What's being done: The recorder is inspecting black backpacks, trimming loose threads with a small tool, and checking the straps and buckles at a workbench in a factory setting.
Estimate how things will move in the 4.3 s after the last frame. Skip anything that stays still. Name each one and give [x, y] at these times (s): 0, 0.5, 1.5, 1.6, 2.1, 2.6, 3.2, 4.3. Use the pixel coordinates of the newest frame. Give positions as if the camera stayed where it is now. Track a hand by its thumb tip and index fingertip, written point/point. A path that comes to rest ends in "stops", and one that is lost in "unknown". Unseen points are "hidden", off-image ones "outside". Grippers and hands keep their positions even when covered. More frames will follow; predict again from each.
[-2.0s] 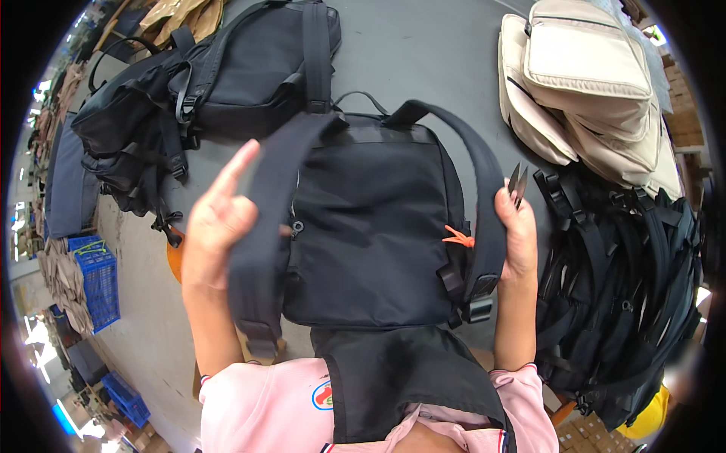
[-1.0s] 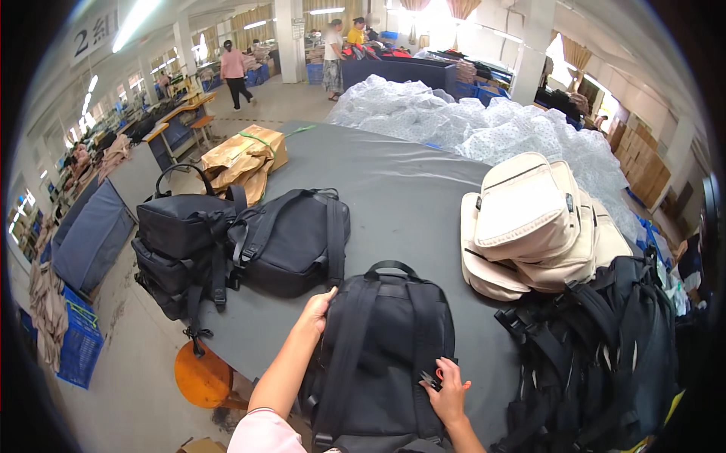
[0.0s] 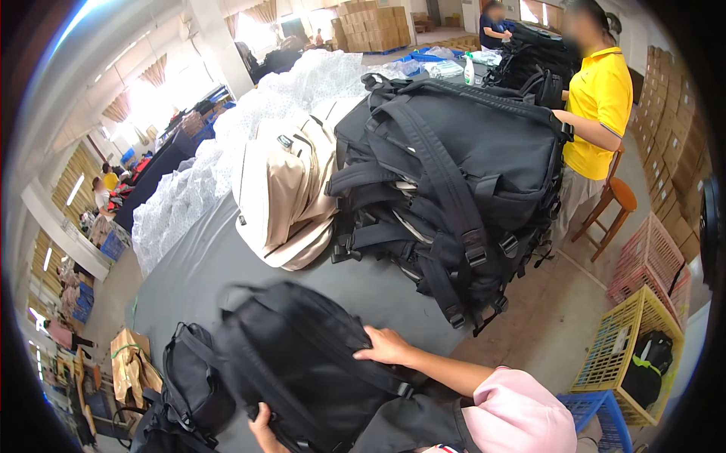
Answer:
black backpack: [304, 362] [213, 303] [473, 115] [463, 109] [411, 117] [435, 106] [432, 117] [402, 121]
black backpack: [198, 374] hidden hidden hidden hidden hidden hidden [197, 389]
thread snips with orange cord: [357, 320] [359, 287] [398, 172] [385, 186] [488, 292] [515, 137] [520, 160] [315, 414]
left hand: [263, 404]/[258, 394] [188, 384]/[164, 368] [368, 189]/[363, 137] [355, 183]/[351, 137] [298, 139]/[292, 107] [369, 146]/[391, 99] [315, 148]/[326, 108] [217, 406]/[205, 395]
right hand: [355, 356]/[365, 333] [343, 290]/[339, 273] [378, 152]/[379, 156] [359, 176]/[360, 179] [459, 274]/[461, 267] [524, 149]/[509, 111] [529, 170]/[518, 135] [322, 412]/[306, 413]

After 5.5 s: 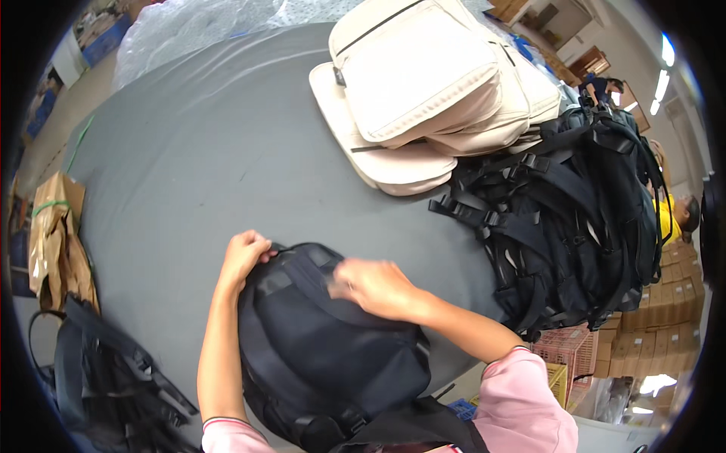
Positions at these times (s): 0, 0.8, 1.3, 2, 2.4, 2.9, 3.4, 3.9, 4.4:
black backpack: [329, 340] [321, 329] [315, 325] stops
thread snips with orange cord: [340, 284] [281, 238] [291, 233] [296, 235] [297, 236] [299, 235] [305, 229] [298, 228] [296, 223]
left hand: [275, 235]/[272, 243] [270, 238]/[274, 227] [269, 234]/[272, 226] [270, 231]/[273, 224] [269, 231]/[272, 225] [269, 232]/[272, 224] [272, 239]/[275, 223] [274, 226]/[276, 228] [235, 233]/[236, 222]
right hand: [333, 292]/[347, 283] [289, 241]/[287, 233] [288, 242]/[289, 226] [301, 239]/[298, 230] [300, 238]/[298, 231] [300, 238]/[298, 231] [295, 236]/[293, 223] [293, 236]/[295, 224] [278, 227]/[281, 213]

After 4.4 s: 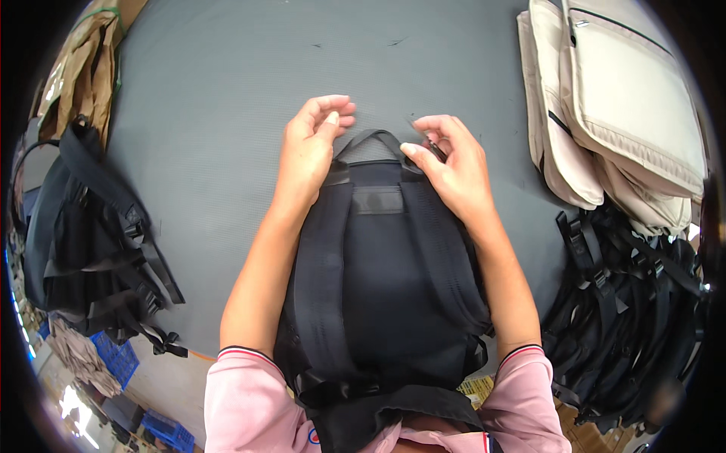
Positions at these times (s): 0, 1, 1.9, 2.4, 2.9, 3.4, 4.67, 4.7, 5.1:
black backpack: [386, 283] [377, 280] [372, 280] [370, 281] [373, 280] [372, 280] [378, 279] stops
thread snips with orange cord: [436, 149] [384, 157] [386, 155] [372, 160] [376, 158] [377, 151] [421, 127] [422, 132] [382, 157]
left hand: [340, 115]/[346, 100] [353, 164]/[339, 137] [355, 162]/[335, 129] [356, 159]/[336, 129] [355, 162]/[335, 128] [358, 161]/[334, 130] [363, 165]/[365, 135] [363, 164]/[361, 130] [365, 162]/[358, 120]
right hand: [409, 141]/[419, 125] [393, 171]/[393, 150] [387, 168]/[392, 149] [382, 168]/[377, 152] [384, 169]/[383, 154] [383, 164]/[382, 146] [409, 143]/[413, 123] [413, 144]/[420, 121] [399, 165]/[392, 148]

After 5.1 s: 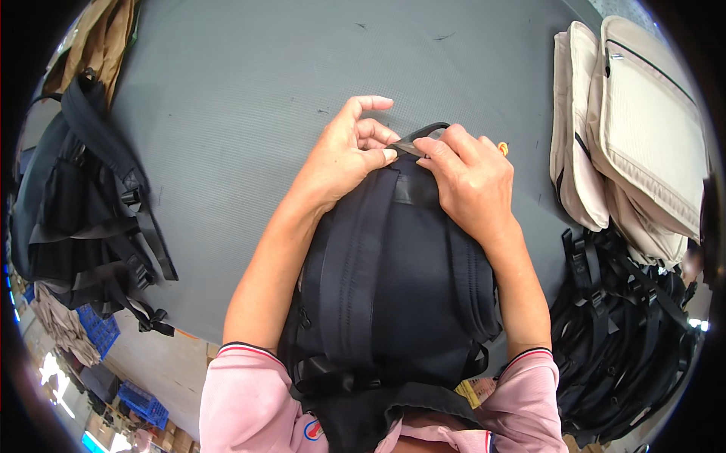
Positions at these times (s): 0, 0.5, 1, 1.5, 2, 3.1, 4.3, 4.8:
black backpack: [394, 275] [393, 275] [400, 272] [403, 272] [402, 271] [391, 275] [388, 279] [416, 333]
thread snips with orange cord: [413, 149] [414, 150] [479, 146] [475, 160] [472, 161] [473, 299] [398, 131] [411, 189]
left hand: [393, 153]/[390, 109] [394, 154]/[388, 105] [402, 154]/[407, 112] [456, 134]/[452, 139] [455, 129]/[454, 120] [370, 269]/[374, 215] [376, 207]/[355, 151] [402, 301]/[387, 269]
right hand: [428, 161]/[425, 143] [428, 162]/[429, 144] [464, 156]/[476, 140] [457, 163]/[460, 150] [476, 172]/[479, 152] [452, 300]/[481, 304] [393, 138]/[417, 142] [393, 205]/[423, 221]

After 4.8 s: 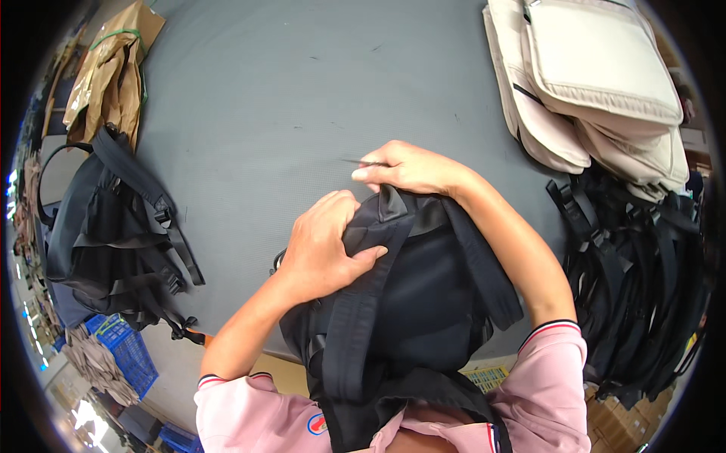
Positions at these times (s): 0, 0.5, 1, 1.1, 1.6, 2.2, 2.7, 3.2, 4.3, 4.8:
black backpack: [397, 283] [399, 308] [390, 298] [391, 299] [390, 295] [391, 296] [389, 295] [392, 292] [392, 291] [402, 283]
thread snips with orange cord: [366, 163] [368, 200] [424, 238] [422, 252] [415, 256] [418, 257] [423, 258] [419, 256] [422, 218] [509, 212]
left hand: [377, 253]/[356, 224] [376, 268]/[385, 238] [364, 261]/[384, 234] [364, 260]/[385, 233] [365, 257]/[387, 232] [366, 257]/[388, 234] [364, 255]/[387, 230] [367, 253]/[388, 230] [371, 241]/[375, 215] [368, 239]/[377, 209]
right hand: [354, 177]/[385, 188] [366, 218]/[371, 226] [429, 251]/[431, 227] [432, 263]/[430, 243] [422, 264]/[424, 248] [422, 266]/[428, 251] [425, 267]/[432, 251] [424, 265]/[430, 250] [413, 219]/[415, 211] [485, 207]/[495, 209]

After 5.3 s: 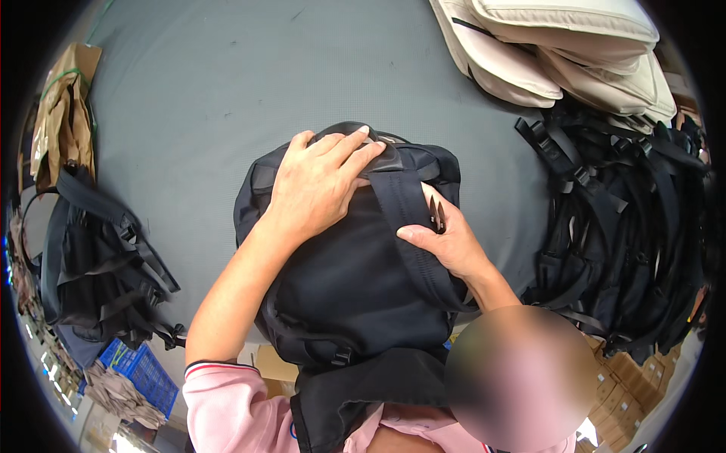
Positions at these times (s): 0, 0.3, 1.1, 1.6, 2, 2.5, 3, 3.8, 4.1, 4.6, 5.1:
black backpack: [352, 251] [349, 250] [356, 234] [352, 256] [349, 231] [343, 238] [331, 276] [348, 339] [363, 329] [373, 327] [373, 324]
thread snips with orange cord: [437, 215] [429, 221] [482, 281] [600, 201] [456, 102] [474, 121] [334, 266] [399, 349] [435, 397] [421, 352] [429, 349]
left hand: [354, 181]/[378, 144] [357, 187]/[379, 154] [268, 193]/[247, 154] [179, 232]/[189, 227] [244, 117]/[252, 119] [233, 198]/[236, 190] [276, 254]/[282, 265] [367, 372]/[338, 359] [384, 360]/[356, 351] [392, 363]/[369, 344] [393, 362]/[369, 345]
right hand: [400, 234]/[397, 182] [400, 229]/[402, 185] [460, 297]/[479, 281] [570, 230]/[534, 161] [439, 100]/[427, 109] [450, 122]/[445, 125] [318, 264]/[286, 237] [382, 350]/[373, 348] [406, 397]/[412, 405] [414, 355]/[428, 348] [426, 350]/[435, 346]

